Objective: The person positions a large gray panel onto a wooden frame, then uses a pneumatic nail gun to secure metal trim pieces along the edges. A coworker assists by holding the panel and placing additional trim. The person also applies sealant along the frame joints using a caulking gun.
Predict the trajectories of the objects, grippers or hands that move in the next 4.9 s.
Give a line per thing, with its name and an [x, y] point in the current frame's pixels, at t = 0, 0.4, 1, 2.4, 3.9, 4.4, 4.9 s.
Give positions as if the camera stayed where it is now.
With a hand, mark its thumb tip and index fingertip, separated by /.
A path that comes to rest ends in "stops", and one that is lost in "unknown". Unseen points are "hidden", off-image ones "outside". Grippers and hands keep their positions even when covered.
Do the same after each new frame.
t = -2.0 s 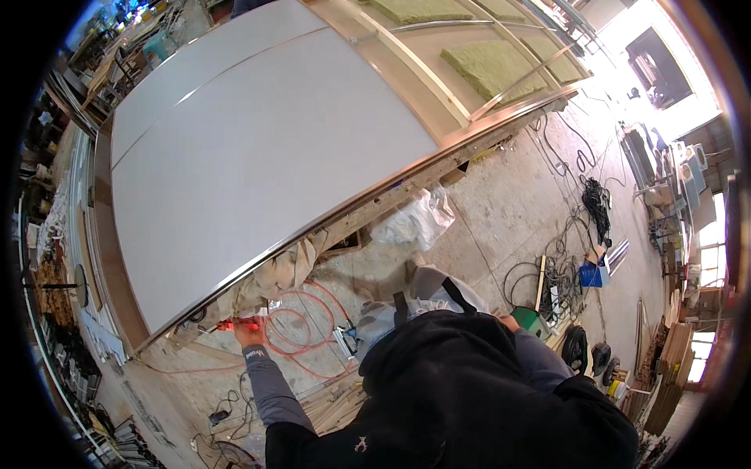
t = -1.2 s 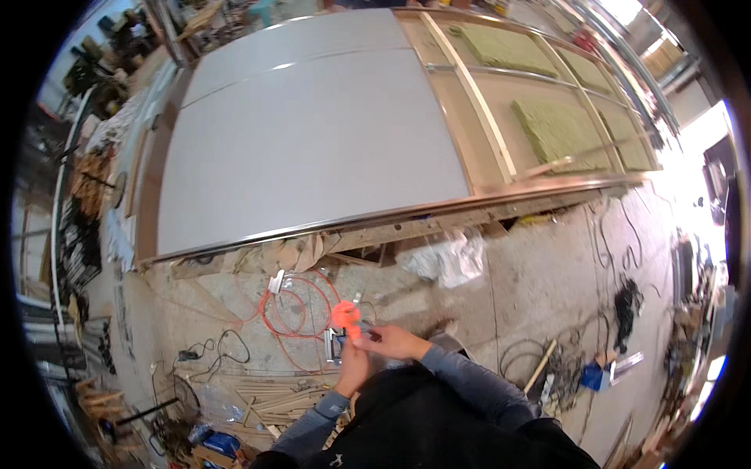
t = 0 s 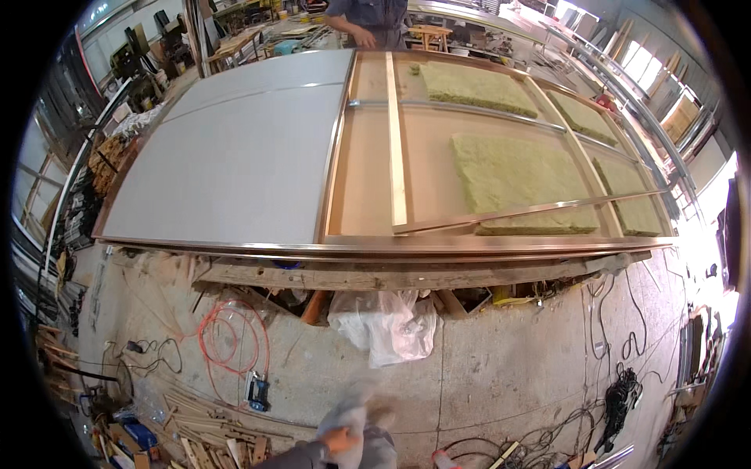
orange caulking gun with translucent barrel: [447, 462] hidden hidden [632, 408] [627, 162] [535, 179] [456, 136]
long copper-colored metal trim strip: [563, 205] [563, 205] [563, 205] [580, 202] [533, 183] stops
left hand: [358, 438]/[351, 429] outside/[327, 455] [324, 462]/[315, 447] [574, 207]/[574, 193] [596, 147]/[586, 145] [427, 202]/[425, 203] [342, 206]/[354, 200]
right hand: [439, 460]/[437, 462] [378, 457]/[378, 459] outside [619, 439]/[622, 433] [667, 182]/[649, 187] [597, 160]/[580, 181] [545, 82]/[521, 111]

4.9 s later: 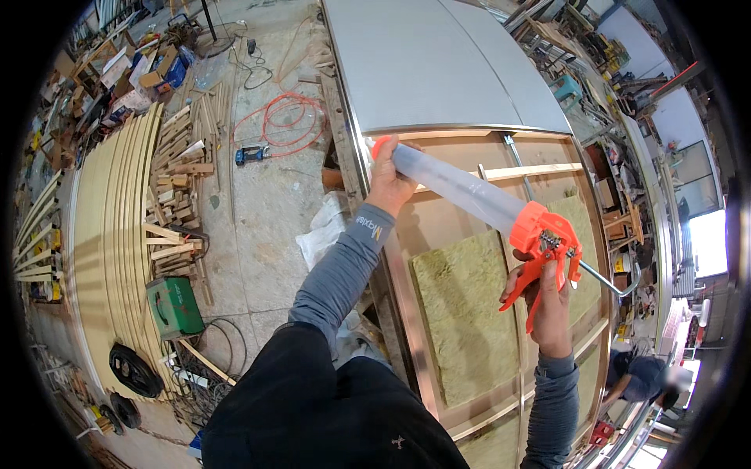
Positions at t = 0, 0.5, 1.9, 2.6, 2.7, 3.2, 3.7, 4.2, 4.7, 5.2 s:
orange caulking gun with translucent barrel: [473, 196] [482, 208] outside outside outside outside outside outside outside outside
left hand: [394, 136]/[403, 144] [391, 150]/[399, 157] [438, 414]/[443, 419] outside outside outside outside outside outside outside
right hand: [555, 260]/[521, 251] [575, 271]/[539, 279] outside outside outside outside outside unknown

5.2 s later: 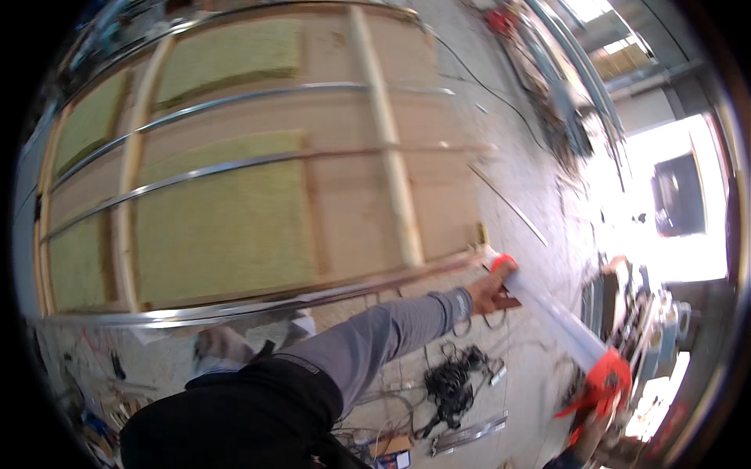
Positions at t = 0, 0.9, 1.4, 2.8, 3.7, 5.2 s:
orange caulking gun with translucent barrel: [561, 322] [57, 147] hidden hidden [38, 294] [88, 178]
long copper-colored metal trim strip: [241, 164] [197, 162] [159, 335] [176, 330] [177, 344] [205, 289]
left hand: [517, 261]/[520, 276] [94, 218]/[93, 211] [64, 354]/[59, 343] [64, 364]/[56, 350] [66, 366]/[59, 353] [110, 366]/[94, 348]

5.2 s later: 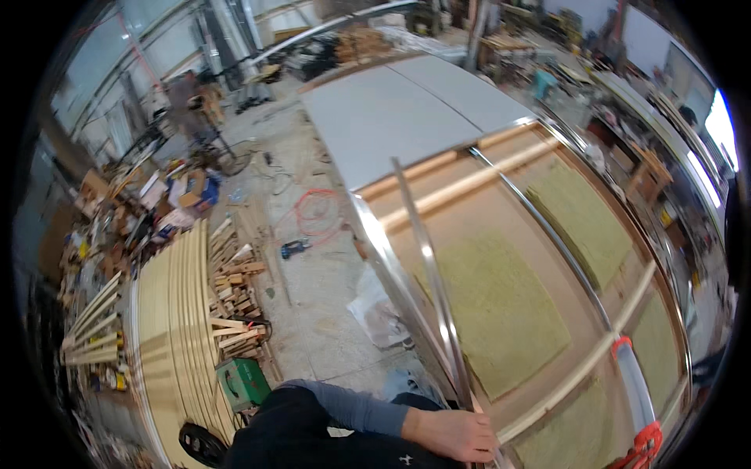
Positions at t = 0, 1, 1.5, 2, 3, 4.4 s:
orange caulking gun with translucent barrel: [635, 396] [609, 418] [662, 317] [676, 275] [665, 346] [645, 253]
long copper-colored metal trim strip: [466, 402] [453, 434] [453, 410] [441, 378] [437, 433] [421, 343]
left hand: [467, 463]/[493, 454] [446, 448]/[468, 455] [448, 441]/[476, 443] [463, 436]/[488, 427] [431, 456]/[455, 463] [425, 375]/[450, 373]
right hand: [644, 441]/[643, 434] outside [668, 370]/[655, 368] [674, 295]/[666, 306] [670, 399]/[657, 396] [684, 315]/[663, 314]

